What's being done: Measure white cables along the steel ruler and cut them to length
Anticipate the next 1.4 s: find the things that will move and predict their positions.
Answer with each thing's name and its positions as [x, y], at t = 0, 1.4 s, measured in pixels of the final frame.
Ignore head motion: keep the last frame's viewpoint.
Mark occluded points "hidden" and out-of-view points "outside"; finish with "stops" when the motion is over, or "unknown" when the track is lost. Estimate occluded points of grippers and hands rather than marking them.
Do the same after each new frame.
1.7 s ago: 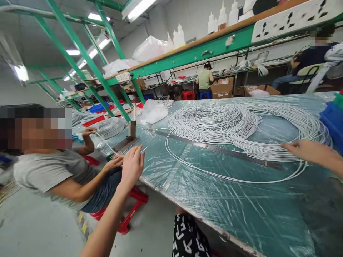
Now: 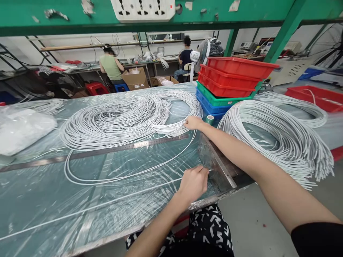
white cable: [102, 204] [79, 213]

